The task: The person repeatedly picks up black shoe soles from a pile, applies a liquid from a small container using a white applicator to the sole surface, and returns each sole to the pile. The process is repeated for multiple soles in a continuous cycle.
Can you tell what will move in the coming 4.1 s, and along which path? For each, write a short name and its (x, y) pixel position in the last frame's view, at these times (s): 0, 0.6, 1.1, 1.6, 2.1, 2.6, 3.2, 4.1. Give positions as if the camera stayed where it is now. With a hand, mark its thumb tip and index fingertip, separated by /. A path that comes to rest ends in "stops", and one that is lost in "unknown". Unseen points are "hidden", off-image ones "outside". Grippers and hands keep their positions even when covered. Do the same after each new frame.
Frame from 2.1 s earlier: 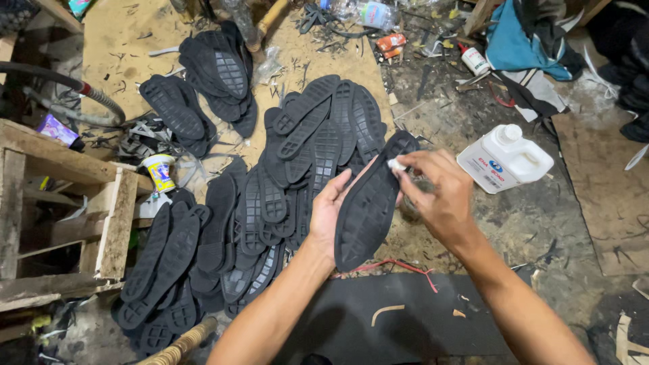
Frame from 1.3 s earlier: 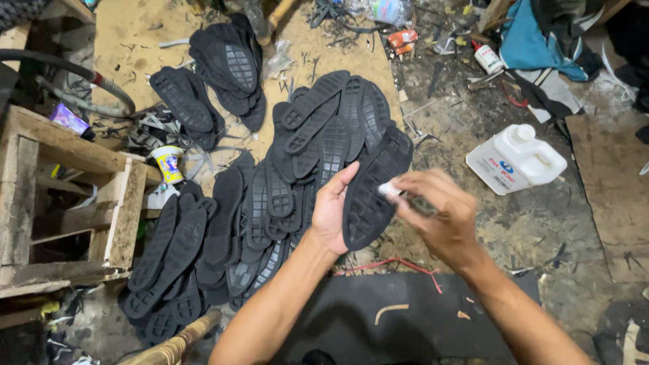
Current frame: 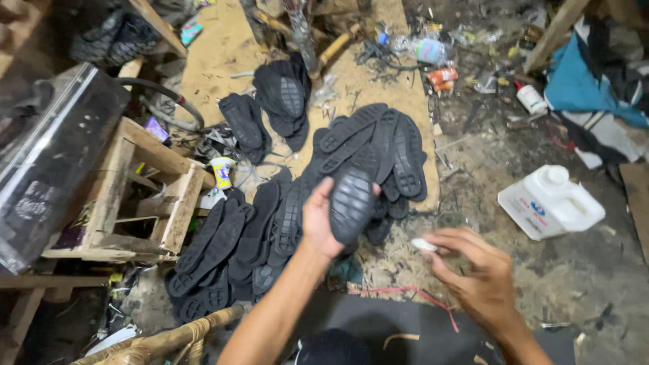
small white applicator: (423, 244) (492, 251) (484, 268) (472, 272) (497, 169) (486, 179) (468, 231) (447, 177)
black shoe sole: (352, 201) (292, 81) stops
black shoe sole: (352, 127) (352, 127) (352, 127) (343, 123) (347, 143) (382, 171) (373, 187) (399, 200)
left hand: (328, 177)/(362, 176) (344, 167)/(336, 152) (346, 144)/(336, 119) (350, 142)/(340, 129) (352, 70)/(400, 89) (403, 184)/(411, 143) (374, 163)/(409, 164) (404, 188)/(426, 164)
right hand: (429, 257)/(430, 237) (495, 266)/(499, 246) (490, 278)/(492, 263) (475, 283)/(478, 268) (495, 183)/(496, 166) (487, 186)/(492, 171) (468, 236)/(471, 226) (451, 186)/(459, 171)

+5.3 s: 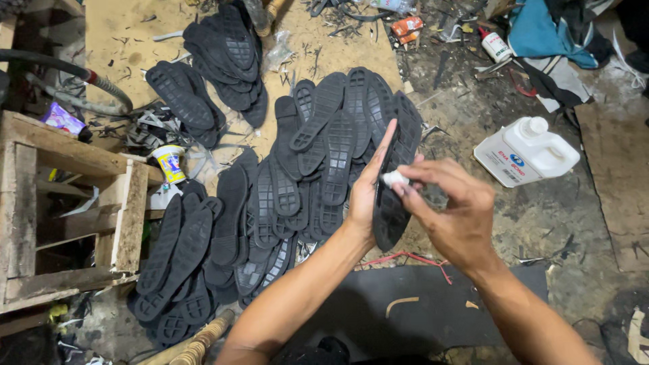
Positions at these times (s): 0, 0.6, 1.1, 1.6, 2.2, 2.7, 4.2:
small white applicator: (393, 178) (372, 216) (373, 211) (384, 205) (409, 176) (403, 193) (419, 187)
black shoe sole: (396, 170) (374, 160) (370, 156) (367, 155) (374, 157) (382, 168) (391, 187)
left hand: (379, 149)/(392, 122) (353, 138)/(356, 113) (342, 132)/(354, 105) (338, 132)/(353, 109) (344, 130)/(383, 120) (357, 143)/(392, 110) (356, 169)/(411, 133)
right hand: (401, 188)/(404, 169) (384, 228)/(383, 209) (383, 221)/(381, 203) (388, 216)/(388, 201) (414, 186)/(415, 168) (411, 204)/(415, 186) (429, 200)/(432, 179)

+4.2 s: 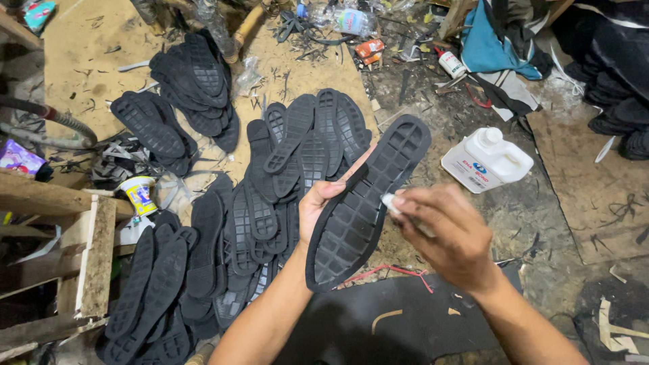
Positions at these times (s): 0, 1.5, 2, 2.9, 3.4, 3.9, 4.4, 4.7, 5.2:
small white applicator: (390, 202) (444, 152) (417, 172) (452, 148) (367, 236) (360, 234) (353, 248) (369, 202) (383, 212)
black shoe sole: (365, 203) (383, 225) (385, 221) (386, 221) (377, 208) (371, 195) (367, 190) (371, 192) (224, 66)
left hand: (330, 188)/(379, 150) (355, 213)/(412, 175) (356, 212)/(407, 171) (352, 213)/(407, 163) (351, 183)/(387, 158) (350, 178)/(389, 175) (341, 176)/(377, 170) (346, 176)/(379, 179) (166, 65)/(209, 47)
right hand: (401, 213)/(402, 193) (451, 164)/(458, 148) (425, 185)/(433, 171) (458, 159)/(464, 144) (380, 249)/(378, 233) (369, 248)/(369, 234) (365, 263)/(366, 247) (376, 208)/(377, 193) (392, 224)/(390, 204)

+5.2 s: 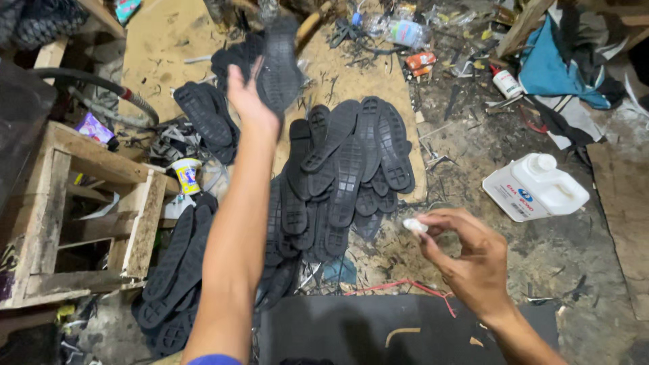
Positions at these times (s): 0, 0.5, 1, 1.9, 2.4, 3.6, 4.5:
small white applicator: (414, 225) (457, 195) (457, 200) (453, 211) (439, 169) (384, 225) (391, 224)
black shoe sole: (279, 66) (261, 67) stops
black shoe sole: (333, 135) (336, 130) (311, 142) (392, 193) (415, 209) (398, 193) (368, 185)
left hand: (227, 61)/(267, 48) (334, 162)/(323, 144) (306, 164)/(245, 124) (366, 167)/(395, 156) (396, 188)/(417, 159) (381, 170)/(398, 146) (347, 154)/(367, 138)
right hand: (421, 239)/(422, 218) (457, 207)/(460, 190) (457, 206)/(459, 193) (452, 216)/(454, 203) (443, 177)/(450, 162) (391, 239)/(392, 221) (390, 241)/(392, 225)

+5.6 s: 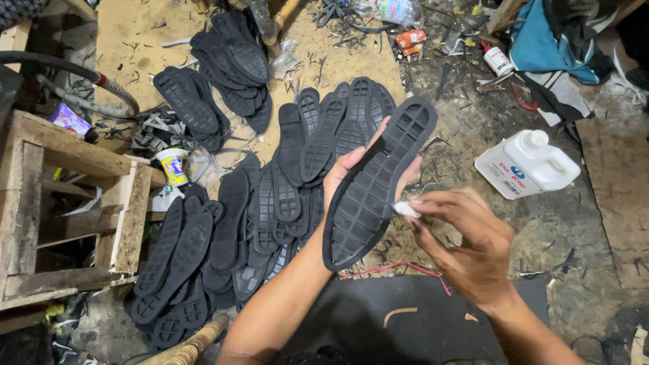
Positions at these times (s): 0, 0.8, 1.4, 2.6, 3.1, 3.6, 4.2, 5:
small white applicator: (406, 209) (401, 205) (443, 172) (478, 139) (433, 168) (460, 146) (463, 148) (367, 231)
black shoe sole: (376, 185) (380, 194) (388, 198) (401, 211) (400, 212) (399, 215) (402, 212) (382, 181)
left hand: (358, 153)/(389, 120) (360, 166)/(401, 133) (359, 175)/(411, 136) (375, 192)/(435, 156) (378, 195)/(432, 156) (378, 199)/(431, 160) (374, 197)/(428, 155) (361, 163)/(395, 159)
right hand: (416, 221)/(419, 201) (413, 213)/(418, 199) (452, 183)/(458, 167) (481, 151)/(492, 137) (438, 185)/(445, 170) (466, 157)/(475, 145) (466, 160)/(475, 146) (378, 243)/(379, 228)

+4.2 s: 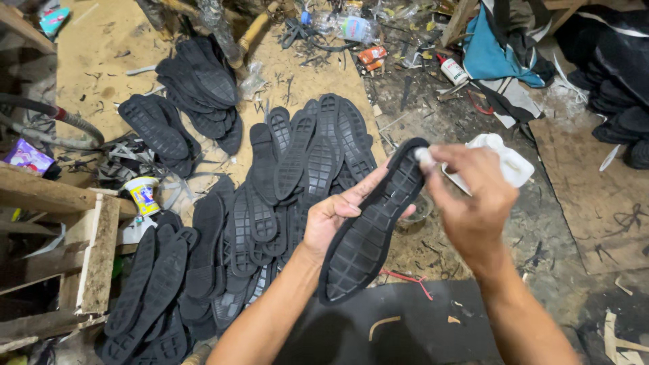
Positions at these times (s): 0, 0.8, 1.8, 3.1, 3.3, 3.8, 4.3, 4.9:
small white applicator: (424, 156) (342, 244) (350, 224) (416, 177) (424, 172) (417, 192) (416, 205) (389, 186)
black shoe sole: (371, 223) (353, 193) (346, 186) (207, 71) stops
black shoe sole: (319, 169) (319, 169) (319, 169) (330, 176) (254, 78) (313, 170) (351, 180) (366, 195)
left hand: (346, 210)/(395, 165) (333, 177)/(365, 170) (326, 168)/(352, 162) (338, 167)/(327, 171) (295, 147)/(308, 130) (285, 150)/(325, 132) (324, 163)/(355, 137) (356, 174)/(369, 146)
right hand: (429, 167)/(435, 153) (355, 255)/(353, 240) (357, 231)/(354, 217) (420, 185)/(421, 169) (429, 179)/(432, 163) (421, 196)/(420, 184) (418, 212)/(416, 202) (395, 197)/(399, 178)

